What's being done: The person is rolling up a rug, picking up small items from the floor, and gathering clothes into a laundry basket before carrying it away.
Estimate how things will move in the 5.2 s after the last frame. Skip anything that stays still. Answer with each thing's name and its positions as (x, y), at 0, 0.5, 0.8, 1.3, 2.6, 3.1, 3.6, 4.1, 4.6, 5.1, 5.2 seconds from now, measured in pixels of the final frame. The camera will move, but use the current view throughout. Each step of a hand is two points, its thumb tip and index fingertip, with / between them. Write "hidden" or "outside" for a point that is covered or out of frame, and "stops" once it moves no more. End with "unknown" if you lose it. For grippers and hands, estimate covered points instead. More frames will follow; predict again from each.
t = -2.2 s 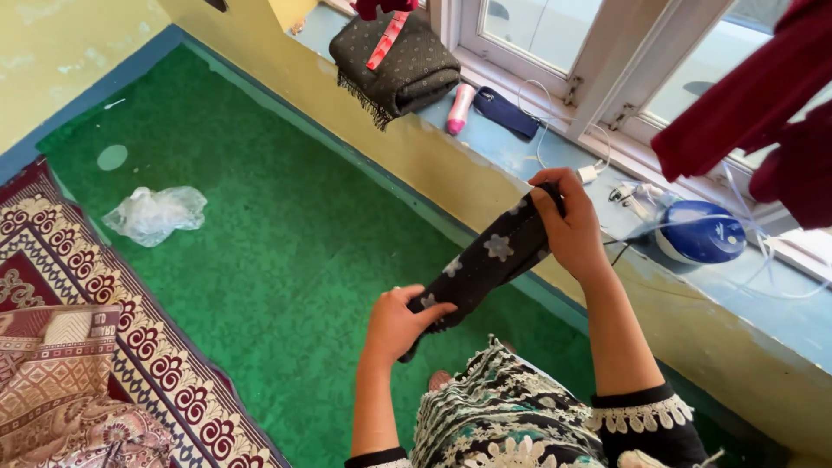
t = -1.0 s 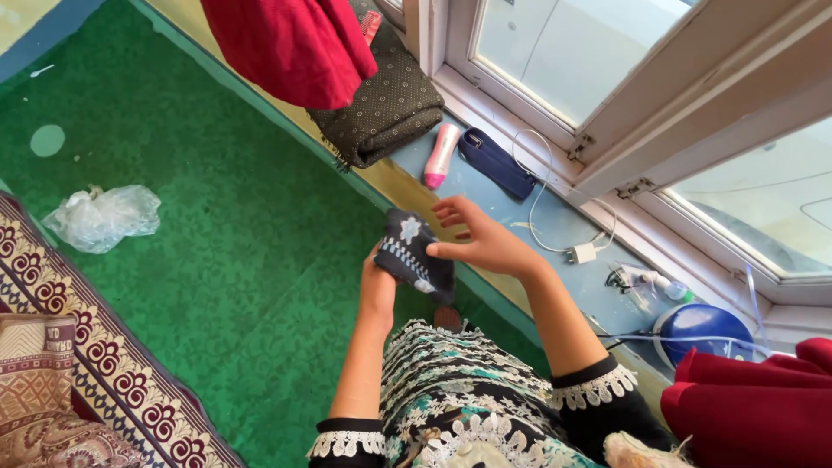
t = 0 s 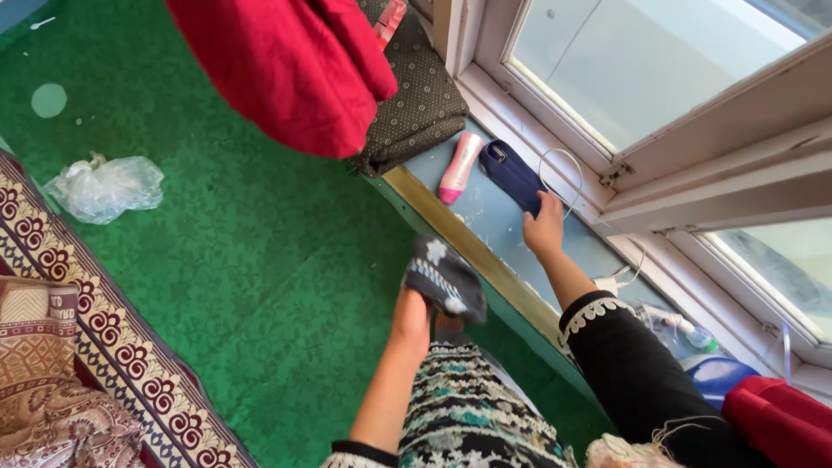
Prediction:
black sock with white flower pattern: (445, 279) (435, 294) (412, 304) (284, 352) outside outside outside outside outside outside outside
navy blue fabric strap: (515, 177) (511, 197) (504, 233) (320, 311) outside outside outside outside outside outside outside
left hand: (416, 268)/(432, 257) (407, 284)/(419, 274) (383, 296)/(397, 286) (253, 364)/(267, 349) outside outside outside outside outside outside outside
right hand: (527, 211)/(539, 191) (514, 231)/(534, 216) (488, 255)/(509, 253) (327, 316)/(323, 306) outside outside outside outside outside outside outside

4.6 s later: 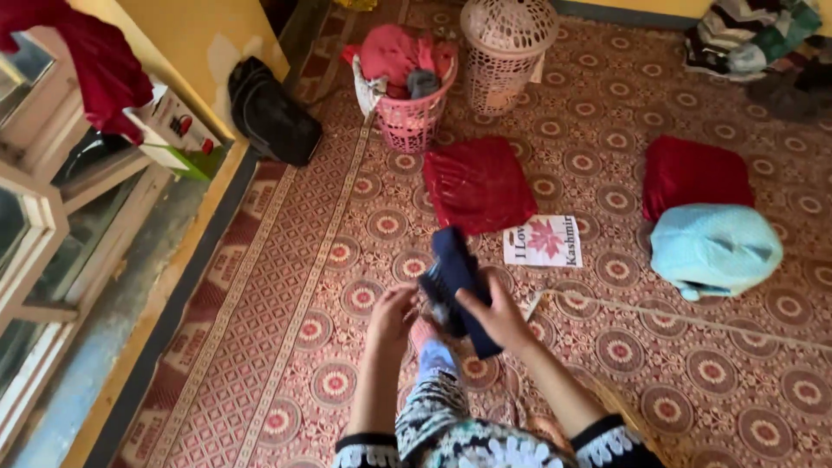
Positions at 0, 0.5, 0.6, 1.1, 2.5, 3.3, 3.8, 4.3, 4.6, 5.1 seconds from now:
black sock with white flower pattern: (437, 299) (440, 130) (433, 101) outside (383, 73) stops
navy blue fabric strap: (464, 286) (462, 126) (454, 96) outside (353, 130) (359, 138) (349, 46) outside (402, 23) (414, 66)
left hand: (405, 293)/(408, 288) (342, 165)/(354, 162) (339, 159)/(348, 156) (353, 136)/(363, 133) (351, 174)/(357, 170) (350, 148)/(338, 135) (346, 83)/(342, 87) outside (395, 35)/(377, 24) (395, 80)/(397, 74)
right hand: (463, 291)/(470, 278) (455, 121)/(466, 117) (446, 89)/(458, 82) outside (413, 189)/(411, 188) (358, 156)/(367, 162) (341, 12)/(337, 14) (387, 29)/(394, 17) (409, 54)/(416, 28) (417, 96)/(421, 76)

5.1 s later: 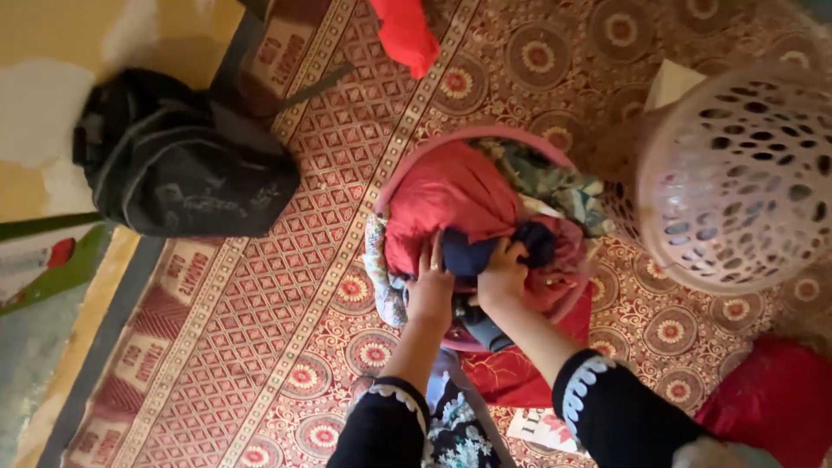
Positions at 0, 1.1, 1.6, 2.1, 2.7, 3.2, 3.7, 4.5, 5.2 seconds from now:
navy blue fabric strap: (494, 250) (467, 252) (467, 252) (467, 252) hidden hidden hidden hidden hidden
left hand: (444, 291)/(453, 262) (264, 443)/(291, 394) outside outside outside outside outside outside outside
right hand: (476, 308)/(500, 250) (505, 290)/(484, 284) outside outside outside outside outside outside outside

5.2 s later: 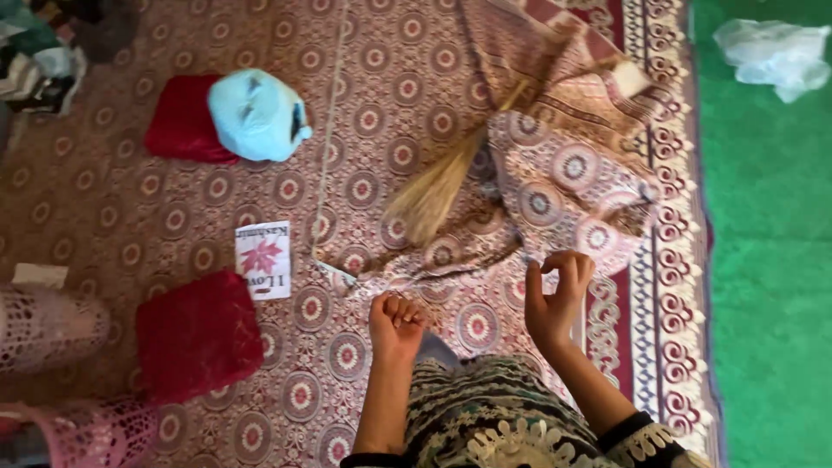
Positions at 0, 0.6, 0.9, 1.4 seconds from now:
left hand: (388, 293)/(387, 319) (286, 213)/(288, 235) (243, 145)/(247, 165) (175, 49)/(185, 51)
right hand: (532, 263)/(545, 271) (369, 148)/(377, 150) (326, 68)/(332, 66) outside

